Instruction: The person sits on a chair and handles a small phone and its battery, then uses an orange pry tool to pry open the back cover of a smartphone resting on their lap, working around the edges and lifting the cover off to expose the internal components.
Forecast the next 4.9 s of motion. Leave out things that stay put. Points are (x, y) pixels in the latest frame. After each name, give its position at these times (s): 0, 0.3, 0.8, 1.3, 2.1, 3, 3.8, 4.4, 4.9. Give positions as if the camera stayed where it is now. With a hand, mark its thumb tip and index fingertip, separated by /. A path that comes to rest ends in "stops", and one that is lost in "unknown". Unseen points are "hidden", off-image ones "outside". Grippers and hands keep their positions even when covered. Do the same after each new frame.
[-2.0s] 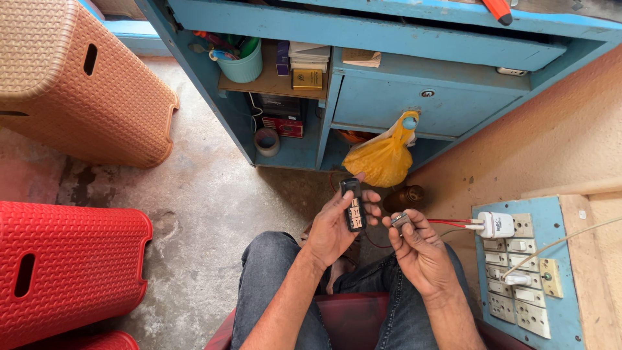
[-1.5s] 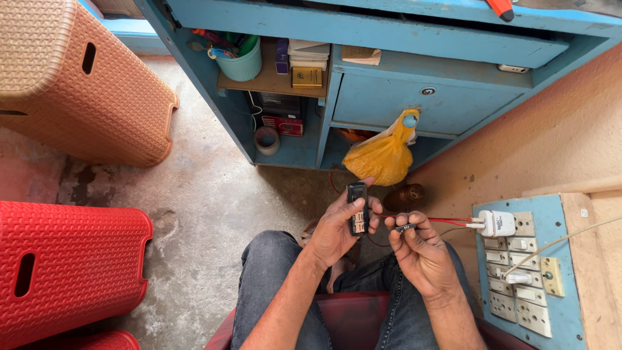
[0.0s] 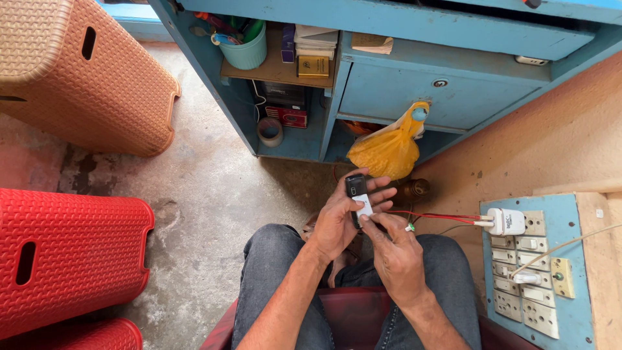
left hand: (358, 205)/(367, 168) (361, 206)/(373, 175) (359, 205)/(372, 179) (362, 204)/(374, 178) (357, 197)/(368, 178) (365, 205)/(374, 175) (364, 208)/(362, 164) stops
right hand: (369, 233)/(362, 218) (368, 230)/(378, 215) (365, 233)/(373, 215) (365, 233)/(374, 212) (371, 234)/(370, 216) (370, 233)/(373, 223) (369, 231)/(373, 221) stops

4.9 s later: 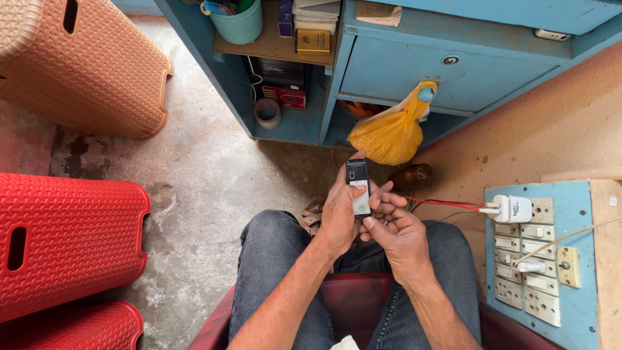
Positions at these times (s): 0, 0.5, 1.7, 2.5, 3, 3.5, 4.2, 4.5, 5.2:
small black keypad phone: (359, 188) (357, 190) (354, 178) (351, 172) (351, 169) (355, 176) stops
white-labelled phone battery: (360, 198) (358, 198) (361, 193) (358, 184) (358, 182) hidden hidden hidden hidden
small silver phone back cover: hidden hidden outside outside outside (363, 193) (361, 183) stops
left hand: (360, 190)/(365, 151) (357, 190)/(361, 159) (359, 175)/(360, 158) (355, 153)/(362, 158) (357, 154)/(365, 152) (365, 166)/(365, 161) (348, 163)/(369, 161) (340, 163)/(372, 163) (368, 176)/(371, 168)
right hand: (369, 221)/(369, 207) (369, 218)/(366, 209) (366, 222)/(360, 198) outside outside (369, 197)/(368, 196) (359, 206)/(370, 181) (361, 203)/(373, 183) (361, 209)/(373, 187)

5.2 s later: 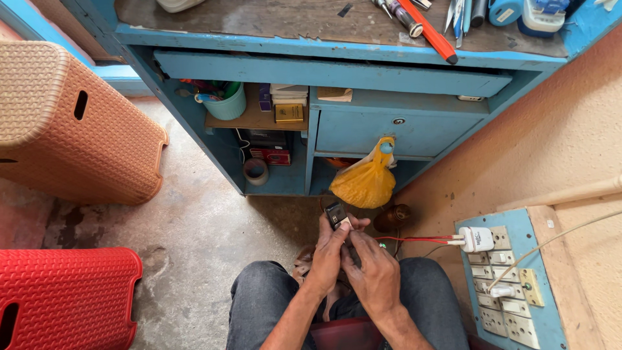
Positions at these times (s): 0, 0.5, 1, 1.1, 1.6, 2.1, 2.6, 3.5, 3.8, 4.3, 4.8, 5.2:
small black keypad phone: (338, 219) (338, 218) (334, 224) (334, 224) (332, 223) (330, 222) (334, 229) (372, 217) (395, 199) (370, 107) (312, 91) (238, 76)
small silver phone back cover: (345, 226) (345, 225) (340, 231) (340, 230) (339, 230) (341, 233) (341, 237) (374, 222) (396, 207) (383, 111) (331, 94) hidden
wide blue wooden drawer: (333, 75) (333, 75) (333, 75) (333, 75) (333, 75) (333, 75) (333, 75) (337, 75) (338, 93) (341, 121) stops
left hand: (347, 221)/(349, 214) (343, 218)/(348, 205) (323, 211)/(344, 208) (318, 210)/(343, 207) (314, 208)/(341, 203) (337, 214)/(327, 193) (338, 214)/(336, 199) (291, 79)/(283, 35) (292, 81)/(285, 67) (290, 104)/(284, 102) (281, 103)/(278, 100) (283, 123)/(280, 119)
right hand: (345, 252)/(353, 231) (343, 249)/(350, 230) (342, 251)/(349, 230) (343, 249)/(350, 231) (342, 251)/(347, 230) (346, 247)/(350, 227) (345, 247)/(338, 243) (379, 229)/(374, 222) (400, 218)/(399, 206) (390, 124)/(400, 104) (339, 104)/(343, 82) (272, 88)/(269, 66)

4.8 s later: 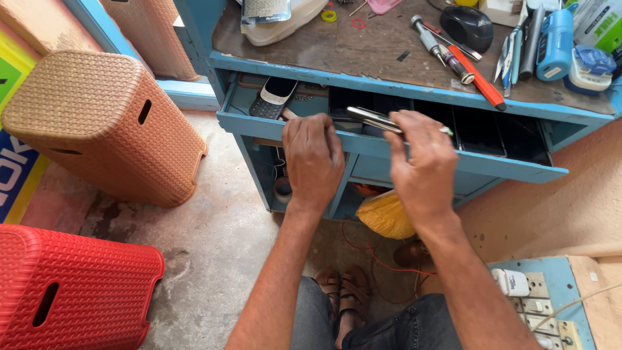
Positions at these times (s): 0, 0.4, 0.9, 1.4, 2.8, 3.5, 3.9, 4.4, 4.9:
small black keypad phone: (375, 120) (312, 101) (305, 104) (301, 103) (305, 101) stops
left hand: (332, 128)/(330, 125) (331, 146)/(329, 142) (331, 148)/(330, 146) (321, 143)/(323, 142) (388, 117)/(393, 109) (370, 125)/(339, 98) (369, 117)/(336, 101) (360, 118)/(331, 106) (358, 118)/(317, 90)
right hand: (388, 134)/(394, 115) (327, 114)/(329, 95) (335, 123)/(319, 102) (326, 116)/(315, 104) (449, 137)/(458, 128) (399, 130)/(447, 120) (390, 128)/(437, 120) (390, 123)/(435, 118) (385, 128)/(432, 120)

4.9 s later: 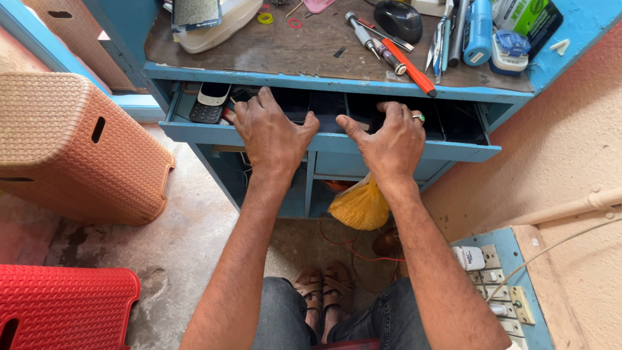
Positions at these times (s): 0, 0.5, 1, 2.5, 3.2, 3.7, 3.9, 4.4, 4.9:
gold smartphone with black screen: (292, 105) (292, 113) (292, 124) (318, 318) (320, 313) (314, 314) (314, 315) (316, 315) (319, 319)
left hand: (310, 116)/(266, 92) (305, 135)/(263, 96) (308, 145)/(264, 105) (291, 256)/(304, 259) (297, 257)/(310, 264) (290, 253)/(305, 259) (295, 254)/(306, 267) (299, 254)/(307, 269) (305, 255)/(314, 271)
right hand: (336, 123)/(381, 111) (338, 123)/(383, 112) (343, 125)/(385, 113) (343, 335)/(333, 311) (355, 337)/(343, 317) outside/(340, 327) (356, 342)/(340, 324) (354, 342)/(339, 327) outside/(341, 335)

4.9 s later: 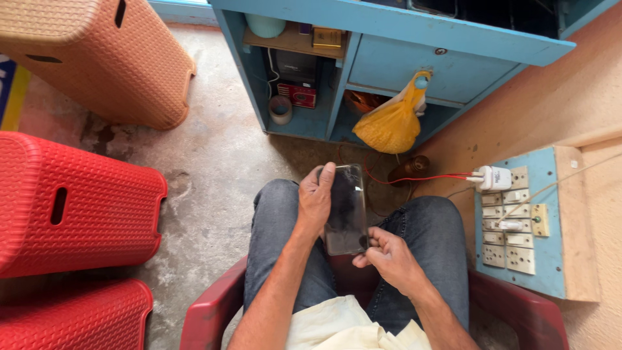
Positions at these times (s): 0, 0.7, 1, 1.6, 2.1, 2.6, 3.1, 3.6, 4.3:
gold smartphone with black screen: (345, 209) (343, 210) (339, 207) (348, 192) (354, 193) (358, 195) (353, 194) (356, 194) (365, 206)
left hand: (332, 159)/(339, 175) (330, 154)/(340, 170) (324, 153)/(339, 168) (307, 157)/(321, 162) (313, 160)/(321, 173) (314, 158)/(327, 171) (309, 160)/(322, 168) (313, 162)/(325, 169) (337, 167)/(340, 164)
right hand: (369, 252)/(354, 239) (369, 254)/(352, 234) (368, 247)/(357, 237) (364, 237)/(355, 228) (372, 231)/(364, 219) (380, 230)/(371, 218) (382, 229)/(374, 217) (379, 228)/(371, 214) (388, 228)/(386, 208)

